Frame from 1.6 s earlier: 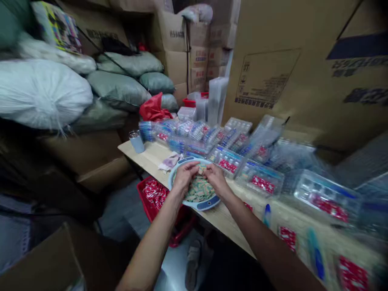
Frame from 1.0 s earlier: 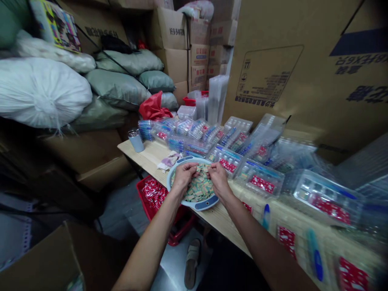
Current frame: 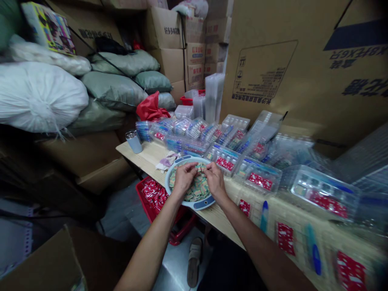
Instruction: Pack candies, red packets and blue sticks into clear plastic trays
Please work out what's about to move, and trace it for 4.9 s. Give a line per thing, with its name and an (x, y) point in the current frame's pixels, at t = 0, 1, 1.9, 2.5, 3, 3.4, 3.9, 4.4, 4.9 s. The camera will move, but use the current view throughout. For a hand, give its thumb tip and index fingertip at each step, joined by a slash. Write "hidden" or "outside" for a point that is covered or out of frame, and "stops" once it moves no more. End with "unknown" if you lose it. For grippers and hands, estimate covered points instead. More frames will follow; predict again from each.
small bunch of green-and-white candies: (200, 169) hidden (199, 170) (201, 168) (246, 191) (251, 189) (250, 195) (248, 197) (248, 197)
left hand: (199, 169)/(199, 163) (197, 165)/(198, 166) (198, 170)/(199, 166) (204, 169)/(201, 164) (248, 193)/(251, 188) (246, 192)/(253, 192) (245, 194)/(249, 197) (234, 193)/(243, 193) (201, 175)/(203, 178)
right hand: (205, 169)/(204, 170) (204, 167)/(205, 168) (202, 169)/(202, 170) (205, 170)/(201, 168) (252, 238)/(244, 221) (254, 242)/(244, 224) (254, 245)/(244, 225) (255, 247)/(243, 227) (231, 204)/(219, 194)

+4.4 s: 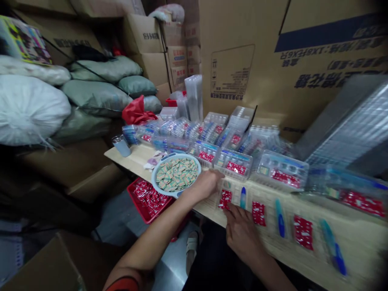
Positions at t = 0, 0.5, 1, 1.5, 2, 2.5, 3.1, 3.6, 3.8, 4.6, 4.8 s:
small bunch of green-and-white candies: hidden hidden (183, 164) (182, 164) (188, 164) (186, 163) (184, 163) (183, 160) (180, 158) (181, 161) (176, 157)
left hand: (211, 181)/(220, 180) (184, 169)/(186, 172) (181, 161)/(182, 167) (181, 162)/(181, 162) (185, 169)/(187, 168) (182, 162)/(182, 162) (183, 163)/(183, 160) (181, 160)/(180, 157) (178, 158)/(176, 156) (179, 160)/(178, 156) (179, 157)/(176, 153)
right hand: (231, 223)/(221, 209) (208, 190)/(199, 183) (185, 165)/(183, 163) (183, 166)/(181, 166) (189, 161)/(187, 159) (188, 162)/(186, 161) (186, 165)/(182, 163) (188, 163)/(185, 159) (186, 166)/(181, 156) (186, 169)/(180, 155) (199, 181)/(191, 168)

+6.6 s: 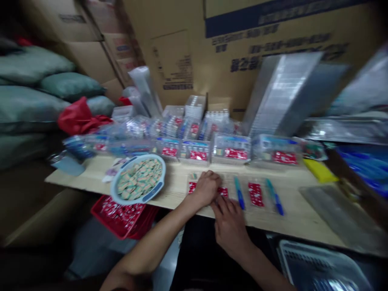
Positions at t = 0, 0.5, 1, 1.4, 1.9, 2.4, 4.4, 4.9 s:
small bunch of green-and-white candies: hidden hidden hidden (141, 171) (141, 168) (141, 170) (146, 165) (147, 167)
left hand: (218, 188)/(221, 187) (149, 177)/(150, 174) (138, 172)/(139, 168) (136, 172)/(137, 167) (134, 173)/(134, 169) (139, 174)/(138, 167) (146, 170)/(148, 168) (140, 168)/(142, 167)
right hand: (216, 219)/(210, 201) (205, 200)/(198, 188) (151, 177)/(143, 168) (143, 171)/(144, 171) (146, 167)/(147, 167) (142, 171)/(144, 171) (148, 165)/(147, 164) (148, 166)/(148, 164)

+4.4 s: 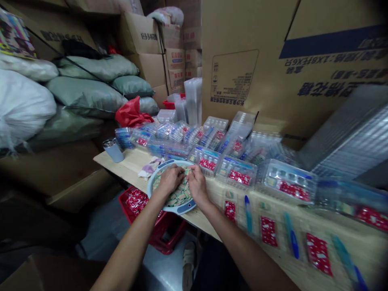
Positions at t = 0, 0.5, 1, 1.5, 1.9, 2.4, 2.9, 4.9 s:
small bunch of green-and-white candies: (187, 171) (188, 173) (183, 170) (177, 168) (181, 171) (185, 173) hidden hidden
left hand: (183, 175)/(184, 174) (178, 172)/(180, 171) (183, 173)/(180, 166) (175, 171)/(176, 163) (179, 171)/(177, 167) (179, 171)/(182, 169) (178, 177)/(179, 179) unknown
right hand: (190, 171)/(188, 170) (190, 173)/(188, 170) (189, 174)/(186, 168) (185, 179)/(179, 163) (188, 174)/(185, 169) (189, 172)/(189, 176) (191, 171)/(189, 174) unknown

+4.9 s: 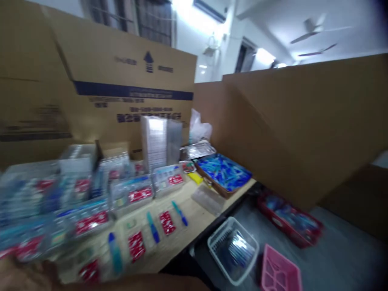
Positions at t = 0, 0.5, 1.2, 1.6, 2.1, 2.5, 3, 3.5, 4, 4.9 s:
clear tray with red packet and blue stick: (99, 260) (99, 260) (99, 260) (99, 260) (99, 260) (99, 260) (99, 260) (99, 260) (99, 260) (105, 278)
clear tray with red packet and blue stick: (142, 237) (142, 237) (142, 237) (142, 237) (142, 237) (142, 237) (142, 237) (142, 237) (142, 237) (153, 238)
clear tray with red packet and blue stick: (172, 217) (172, 217) (172, 217) (172, 217) (172, 217) (172, 217) (172, 217) (179, 218) (184, 216) (154, 229)
small bunch of green-and-white candies: (84, 256) (84, 256) (84, 256) (84, 256) (84, 256) (84, 256) (84, 256) (84, 256) (84, 256) (89, 268)
small bunch of green-and-white candies: hidden hidden (124, 222) (162, 208) (165, 212) (166, 212) (167, 213) (169, 213) (174, 210) (139, 226)

